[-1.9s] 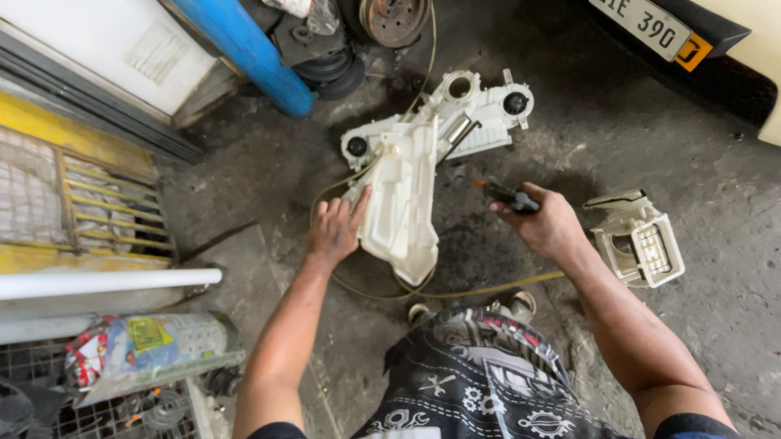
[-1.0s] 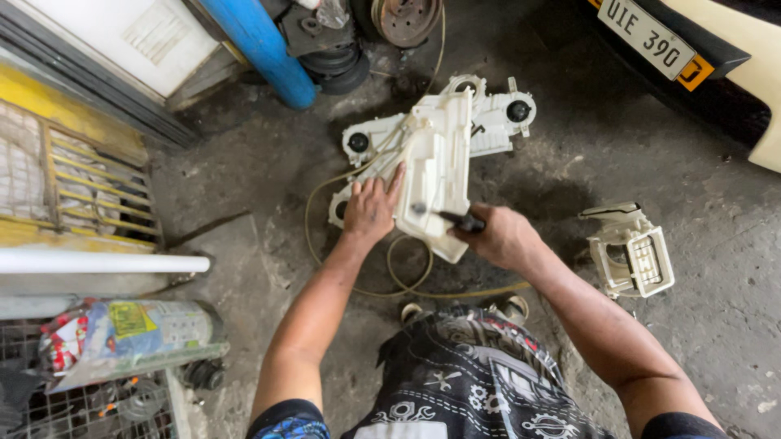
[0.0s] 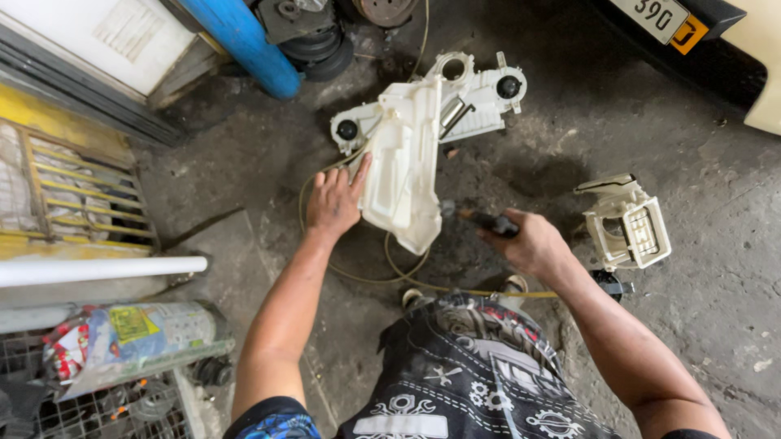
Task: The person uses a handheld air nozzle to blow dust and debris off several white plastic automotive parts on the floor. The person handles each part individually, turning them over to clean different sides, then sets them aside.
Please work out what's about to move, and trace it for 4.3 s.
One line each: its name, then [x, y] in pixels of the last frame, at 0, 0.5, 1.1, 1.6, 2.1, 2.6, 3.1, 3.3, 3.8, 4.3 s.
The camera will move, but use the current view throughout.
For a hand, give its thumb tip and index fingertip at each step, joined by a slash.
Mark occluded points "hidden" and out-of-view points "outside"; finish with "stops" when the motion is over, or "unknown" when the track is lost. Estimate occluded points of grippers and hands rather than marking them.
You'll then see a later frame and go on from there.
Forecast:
black and orange air blow gun: [493, 223] [524, 222] [490, 215] [491, 187] [503, 177] [506, 179] [518, 155] [517, 154] [546, 141] [520, 191]
yellowish air hose: [470, 291] [534, 308] [527, 293] [526, 287] [526, 282] [537, 289] [510, 271] [510, 268] [530, 277] [493, 291]
boxy white plastic cover: [404, 165] [400, 158] [428, 162] [418, 165] [415, 167] [410, 167] [427, 188] [424, 187] [423, 183] [381, 131]
left hand: [348, 191]/[368, 153] [339, 193]/[357, 154] [353, 198]/[366, 158] [353, 207]/[360, 167] [349, 210]/[357, 171] [342, 211]/[356, 172] [357, 224]/[370, 186] [358, 225]/[369, 185] [354, 222]/[363, 182] [360, 192]/[339, 146]
right hand: [481, 233]/[499, 228] [511, 234]/[525, 242] [475, 227]/[485, 232] [479, 199]/[488, 204] [490, 186]/[500, 190] [491, 188]/[500, 190] [497, 162]/[506, 177] [498, 164]/[505, 178] [527, 147]/[532, 162] [506, 203]/[513, 210]

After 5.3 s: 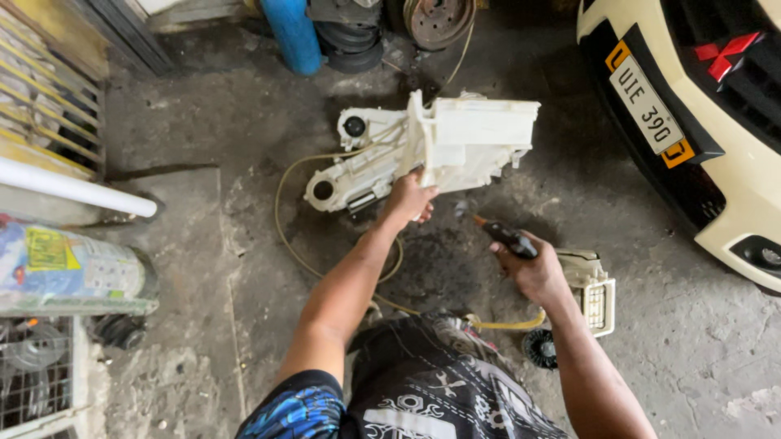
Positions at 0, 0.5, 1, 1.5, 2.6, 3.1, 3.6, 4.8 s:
black and orange air blow gun: [508, 237] [512, 190] [486, 191] [467, 249] [491, 282] [567, 328] [580, 327] [656, 269]
yellowish air hose: [500, 326] [480, 301] [466, 306] [455, 317] [442, 287] [501, 318] [460, 285] [477, 121]
boxy white plastic cover: [470, 140] [474, 155] [457, 170] [425, 163] [405, 182] [491, 234] [511, 318] [488, 314]
left hand: [435, 190]/[435, 177] [433, 207]/[435, 194] [424, 214]/[419, 193] [398, 203]/[398, 197] [419, 201]/[424, 202] [489, 249]/[495, 259] [513, 313]/[510, 326] [382, 4]/outside
right hand: [492, 250]/[498, 246] [494, 198]/[504, 205] [472, 200]/[486, 201] [460, 260]/[469, 260] [480, 289]/[492, 291] [556, 334]/[559, 333] [574, 327]/[570, 330] [691, 266]/[671, 269]

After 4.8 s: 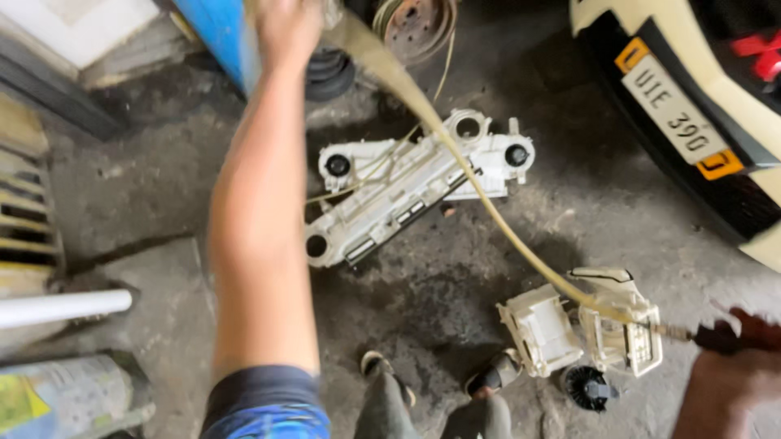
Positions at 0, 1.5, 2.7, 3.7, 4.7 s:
black and orange air blow gun: [730, 341] [568, 207] [497, 129] [513, 104] [484, 131]
yellowish air hose: [470, 177] [426, 172] [433, 149] [486, 114] [519, 61]
long white plastic duct housing: [393, 195] [393, 195] [372, 172] [366, 144] [358, 156]
left hand: [315, 30]/[302, 7] [279, 212]/[278, 206] [406, 152]/[397, 153] [444, 92]/[441, 87] [389, 101]/[402, 83]
right hand: outside/[751, 343] [542, 207]/[554, 202] [484, 136]/[490, 137] [500, 111]/[505, 111] [476, 136]/[480, 137]

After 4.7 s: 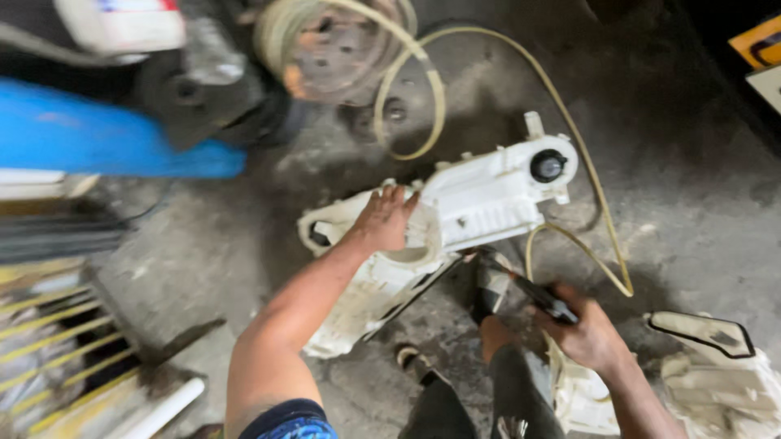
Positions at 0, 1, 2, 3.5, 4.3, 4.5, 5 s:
black and orange air blow gun: [544, 300] outside [305, 417] outside outside outside outside
yellowish air hose: [592, 177] outside [495, 380] outside outside outside outside
long white plastic duct housing: [372, 274] [266, 404] [274, 423] [280, 370] [256, 389] [255, 393] [255, 415]
left hand: [398, 232]/[412, 195] outside outside [170, 397]/[162, 382] outside/[90, 426] outside outside
right hand: [533, 315]/[539, 303] outside [307, 436]/[328, 416] outside outside outside outside

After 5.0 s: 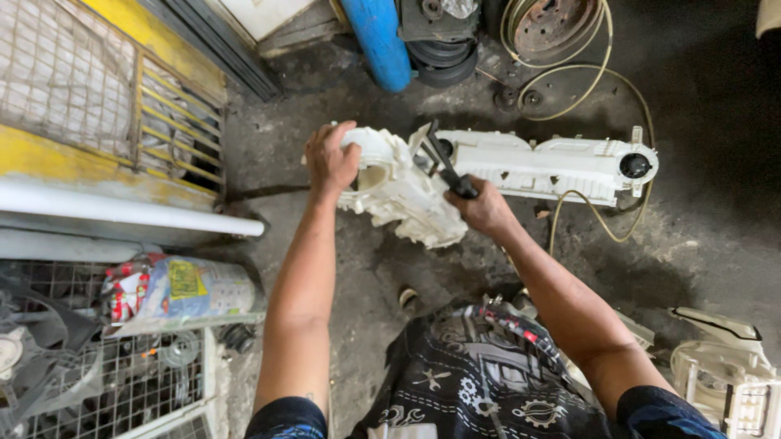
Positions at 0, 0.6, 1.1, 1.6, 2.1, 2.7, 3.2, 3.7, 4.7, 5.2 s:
black and orange air blow gun: [458, 182] [464, 185] [466, 196] [458, 207] [439, 234] [451, 237] [468, 206] [482, 203] [473, 183] [490, 192]
yellowish air hose: [616, 239] [608, 239] [609, 238] [607, 238] [598, 241] [596, 236] [563, 249] [568, 252] [592, 247] [591, 246]
long white plastic duct housing: [397, 185] [396, 186] [396, 185] [391, 180] [392, 169] [378, 170] [399, 166] [408, 189] [421, 179] [419, 181]
left hand: [352, 143]/[353, 123] [356, 145]/[356, 125] [354, 140]/[351, 122] [347, 138]/[340, 123] [364, 110]/[336, 98] [351, 95]/[315, 97] [368, 110]/[345, 82] [409, 120]/[383, 120] [417, 109]/[395, 105] [403, 116]/[383, 116]
right hand: [448, 195]/[458, 196] [455, 199]/[464, 203] [459, 206]/[465, 216] [450, 215]/[457, 226] [430, 241]/[438, 248] [439, 245]/[445, 251] [452, 220]/[458, 213] [465, 218]/[469, 212] [460, 195]/[471, 199] [477, 200]/[488, 201]

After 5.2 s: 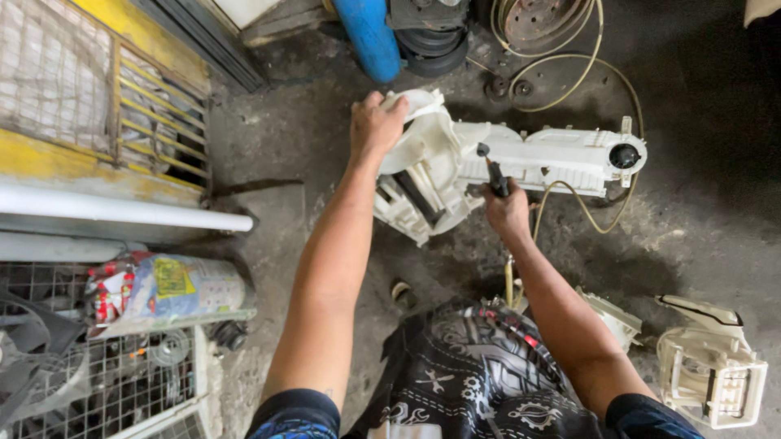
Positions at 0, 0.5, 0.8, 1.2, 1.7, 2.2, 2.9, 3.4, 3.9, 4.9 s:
black and orange air blow gun: [497, 178] [449, 209] [430, 220] [438, 224] [467, 199] [485, 217] [500, 240] [538, 219] [699, 82] [534, 113]
yellowish air hose: [603, 230] [600, 226] [599, 225] [603, 224] [607, 231] [614, 230] [627, 207] [626, 214] [550, 229] [707, 127]
long white plastic duct housing: [423, 168] [416, 165] [414, 163] [410, 163] [411, 174] [414, 205] [413, 224] [433, 209] [462, 217] outside
left hand: [406, 100]/[384, 101] [388, 96]/[360, 101] [375, 97]/[351, 105] [365, 98]/[343, 110] [381, 123]/[377, 102] [410, 157]/[413, 139] [449, 170]/[421, 157] [406, 203]/[398, 197] [326, 289]/[321, 287] outside
right hand: [483, 187]/[494, 188] [440, 220]/[448, 222] [422, 229]/[430, 228] [433, 236]/[442, 235] [456, 207]/[462, 210] [474, 227]/[477, 222] [493, 250]/[498, 242] [524, 219]/[522, 226] [635, 86]/[694, 72] [558, 128]/[567, 52]

